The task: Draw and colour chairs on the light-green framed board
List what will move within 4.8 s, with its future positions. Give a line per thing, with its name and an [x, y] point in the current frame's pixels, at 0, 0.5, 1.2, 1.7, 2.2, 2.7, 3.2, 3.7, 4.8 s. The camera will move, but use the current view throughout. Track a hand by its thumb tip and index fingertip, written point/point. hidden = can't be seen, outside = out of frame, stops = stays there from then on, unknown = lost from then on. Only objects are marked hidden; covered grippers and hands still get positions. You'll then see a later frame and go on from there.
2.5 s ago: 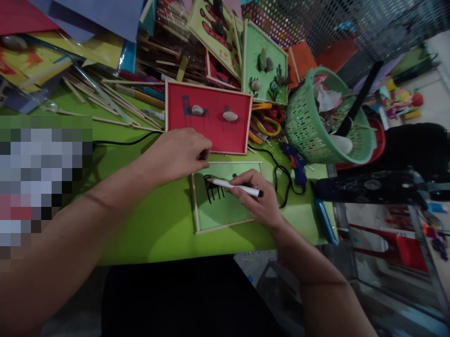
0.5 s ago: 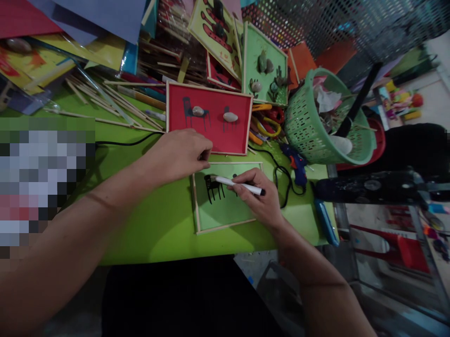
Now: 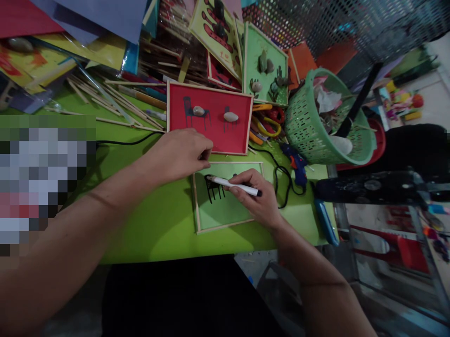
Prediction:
white marker pen with black end: [234, 185] [235, 187] [236, 185] [239, 185] [287, 172] [311, 166] [329, 163] [318, 159] [316, 156]
light-green framed board with black chair drawings: [229, 197] [229, 197] [229, 197] [229, 197] [232, 194] [243, 193] [263, 186] [266, 179] [264, 179]
left hand: [203, 161]/[202, 162] [203, 161]/[201, 161] [203, 161]/[202, 162] [204, 162]/[201, 162] [200, 159]/[199, 162] [208, 154]/[199, 154] [216, 130]/[215, 123] [212, 115]/[208, 113] [226, 129]/[207, 134]
right hand: [228, 189]/[229, 185] [229, 189]/[230, 186] [230, 187]/[230, 183] [232, 186]/[233, 184] [291, 171]/[288, 171] [323, 166]/[306, 152] [342, 161]/[320, 148] [308, 160]/[306, 149] [295, 161]/[309, 149]

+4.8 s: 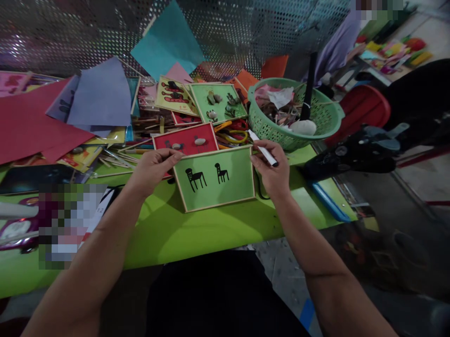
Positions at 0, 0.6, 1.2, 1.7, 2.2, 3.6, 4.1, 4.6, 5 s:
white marker pen with black end: [263, 149] [262, 149] [265, 149] [263, 152] [249, 169] [231, 180] stops
light-green framed board with black chair drawings: [214, 179] [213, 181] [207, 181] [207, 190] [195, 202] [195, 207] stops
left hand: [185, 155]/[182, 162] [187, 158]/[181, 164] [180, 161]/[178, 166] [179, 170]/[179, 171] [167, 182]/[165, 180] [189, 177]/[195, 176] [189, 174]/[199, 175] stops
right hand: [250, 158]/[256, 146] [250, 159]/[257, 146] [259, 152]/[261, 144] [267, 152]/[257, 146] [244, 164]/[244, 169] [218, 181]/[225, 182] stops

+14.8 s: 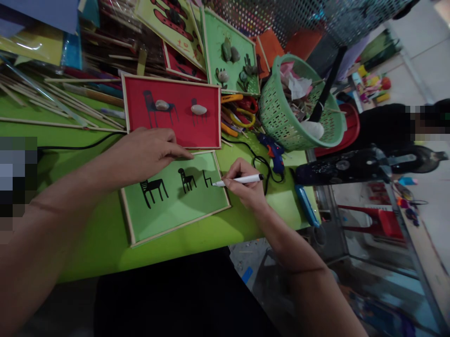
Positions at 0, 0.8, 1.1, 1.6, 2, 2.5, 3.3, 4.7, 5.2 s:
white marker pen with black end: [238, 181] [240, 172] [237, 173] [236, 172] [233, 172] [233, 171] [232, 171] [234, 177] [235, 179]
right hand: [223, 181]/[229, 182] [227, 171]/[230, 168] [224, 172]/[228, 172] [223, 169]/[230, 172] [221, 170]/[228, 172] [220, 169]/[228, 172] [219, 169]/[227, 172] [221, 176]/[228, 178] [221, 178]/[228, 181]

